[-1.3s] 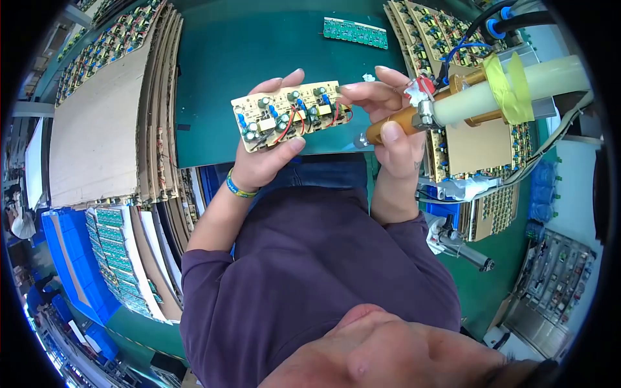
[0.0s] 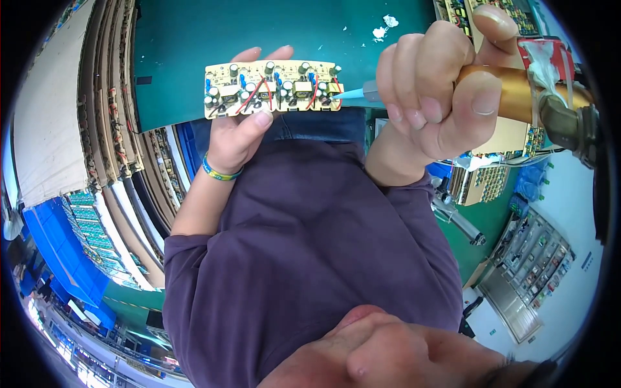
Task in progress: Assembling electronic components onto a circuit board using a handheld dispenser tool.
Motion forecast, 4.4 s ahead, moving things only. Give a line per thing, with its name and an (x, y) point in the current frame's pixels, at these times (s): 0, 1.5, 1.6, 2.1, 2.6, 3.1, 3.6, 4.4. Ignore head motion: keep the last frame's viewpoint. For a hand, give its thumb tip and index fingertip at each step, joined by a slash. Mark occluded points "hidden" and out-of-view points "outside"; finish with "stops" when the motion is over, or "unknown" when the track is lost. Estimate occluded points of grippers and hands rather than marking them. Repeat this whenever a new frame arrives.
yellow circuit board strip with green underside: (273, 88) hidden (281, 94) (283, 94) (289, 92) (290, 93) (296, 95) (300, 94)
right hand: (510, 73)/outside (515, 87)/outside (514, 125)/outside (523, 88)/outside (513, 126)/outside (514, 129)/outside (514, 90)/outside (523, 136)/outside

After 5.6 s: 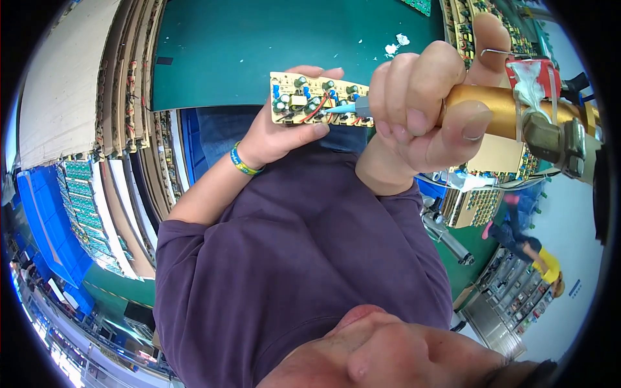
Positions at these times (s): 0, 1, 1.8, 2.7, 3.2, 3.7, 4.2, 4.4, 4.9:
gold glue dispenser with blue nozzle: (497, 112) (494, 113) (485, 114) (485, 108) (482, 105) (487, 112) (485, 99) stops
right hand: (494, 135)/(485, 6) (491, 130)/(483, 19) (485, 140)/outside (486, 131)/outside (482, 132)/outside (488, 143)/outside (485, 120)/outside (485, 120)/(463, 7) (491, 124)/outside

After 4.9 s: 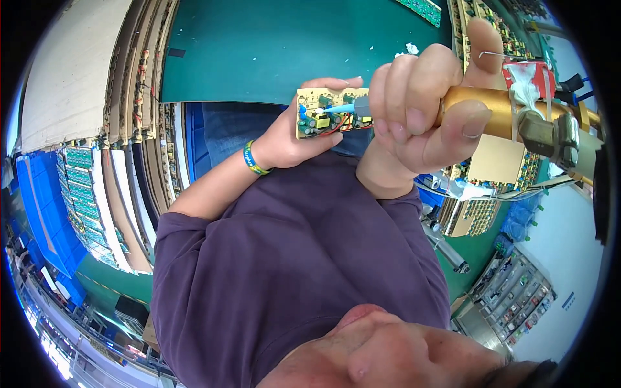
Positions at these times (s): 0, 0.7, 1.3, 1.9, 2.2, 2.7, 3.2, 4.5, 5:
yellow circuit board strip with green underside: (343, 111) (339, 111) (338, 110) (333, 107) (332, 108) (327, 107) hidden (136, 92) (41, 76)
gold glue dispenser with blue nozzle: (494, 112) (498, 111) (502, 112) (503, 105) (504, 107) (507, 105) (505, 108) (510, 76) (503, 76)
left hand: (337, 138)/(346, 84) (335, 137)/(343, 80) (335, 136)/(343, 79) (331, 131)/(336, 73) (330, 132)/(336, 76) (325, 131)/(329, 73) unknown
right hand: (497, 133)/(480, 18) (499, 121)/(486, 38) (505, 123)/(492, 28) (502, 107)/(490, 43) (502, 109)/(490, 45) (508, 96)/(490, 33) (501, 104)/(494, 52) (501, 63)/(496, 28) (494, 64)/(492, 33)

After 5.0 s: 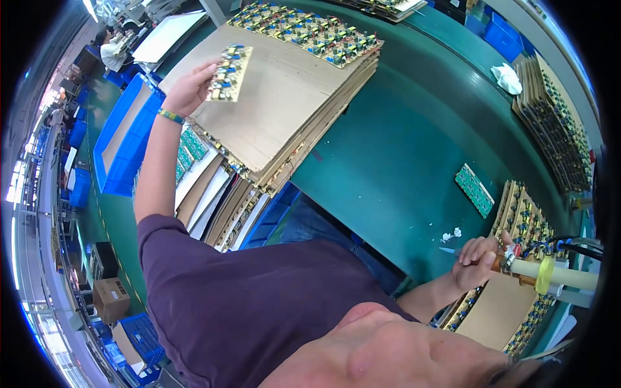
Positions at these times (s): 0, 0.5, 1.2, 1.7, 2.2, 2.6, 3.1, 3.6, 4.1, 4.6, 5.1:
yellow circuit board strip with green underside: (230, 74) (304, 84) (311, 80) (309, 81) (315, 79) (304, 96) stops
yellow circuit board strip with green underside: (475, 190) (475, 190) (475, 190) (475, 190) (475, 190) (478, 196) (424, 205) (383, 224) (376, 225) (375, 235) (375, 235)
gold glue dispenser with blue nozzle: (499, 263) (495, 259) (491, 258) (492, 258) (494, 270) (498, 273) (497, 279) (466, 291) (478, 290) (466, 285) (467, 286)
left hand: (215, 64)/(228, 60) (299, 67)/(307, 67) (315, 88)/(307, 51) (316, 85)/(307, 46) (325, 80)/(324, 43) (468, 195)/(484, 187) (423, 231)/(442, 191) (381, 247)/(398, 201) (375, 246)/(389, 204) (374, 255)/(389, 216) (374, 256)/(389, 216)
right hand: (494, 255)/(507, 230) (490, 250)/(502, 226) (489, 250)/(499, 225) (489, 250)/(498, 225) (493, 261)/(503, 235) (496, 265)/(508, 240) (492, 272)/(506, 244) (459, 293)/(480, 244) (473, 298)/(496, 247) (464, 296)/(482, 243) (466, 295)/(482, 249)

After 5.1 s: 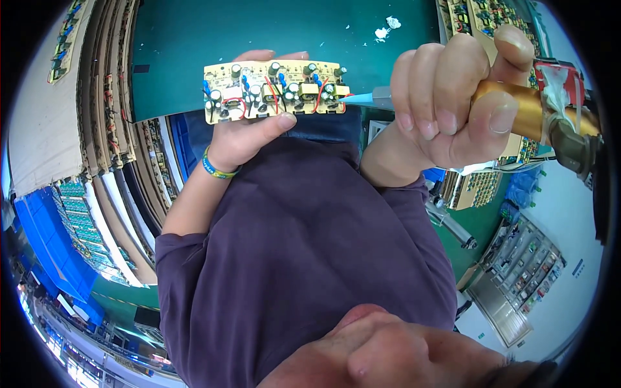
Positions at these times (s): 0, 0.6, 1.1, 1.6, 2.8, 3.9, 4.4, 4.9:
yellow circuit board strip with green underside: (275, 89) (276, 91) (281, 98) (283, 103) (287, 99) (295, 109) (293, 108) (289, 97)
gold glue dispenser with blue nozzle: (522, 112) (529, 108) (522, 97) (522, 102) (524, 122) (518, 111) (523, 115) (509, 124)
left hand: (294, 117)/(274, 51) (296, 118)/(276, 51) (299, 126)/(283, 55) (302, 130)/(286, 59) (306, 129)/(290, 61) (311, 136)/(302, 70) (309, 134)/(297, 68) (309, 126)/(293, 62)
right hand: (522, 130)/(517, 17) (532, 101)/outside (527, 79)/outside (524, 88)/(489, 12) (524, 147)/(521, 25) (522, 137)/(510, 17) (532, 148)/(516, 5) (509, 152)/(501, 15)

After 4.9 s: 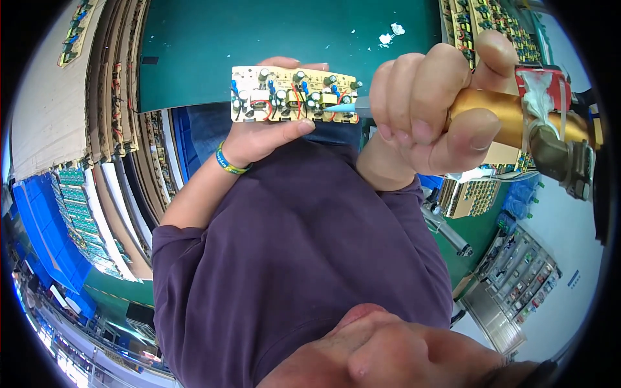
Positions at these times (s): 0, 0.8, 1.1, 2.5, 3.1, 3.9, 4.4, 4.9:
yellow circuit board strip with green underside: (294, 95) (297, 98) (298, 99) (309, 106) (305, 99) (309, 100) stops
gold glue dispenser with blue nozzle: (503, 118) (511, 116) (504, 113) (508, 105) (514, 117) (498, 121) (509, 116) (499, 112)
left hand: (312, 124)/(300, 61) (313, 125)/(303, 65) (315, 129)/(304, 66) (321, 138)/(322, 73) (321, 129)/(314, 70) unknown
right hand: (503, 145)/(496, 19) (519, 152)/(508, 8) (512, 149)/(497, 1) (514, 131)/(497, 7) (522, 163)/(512, 9) (502, 157)/(497, 34) (516, 166)/(502, 2) (509, 156)/(492, 1)

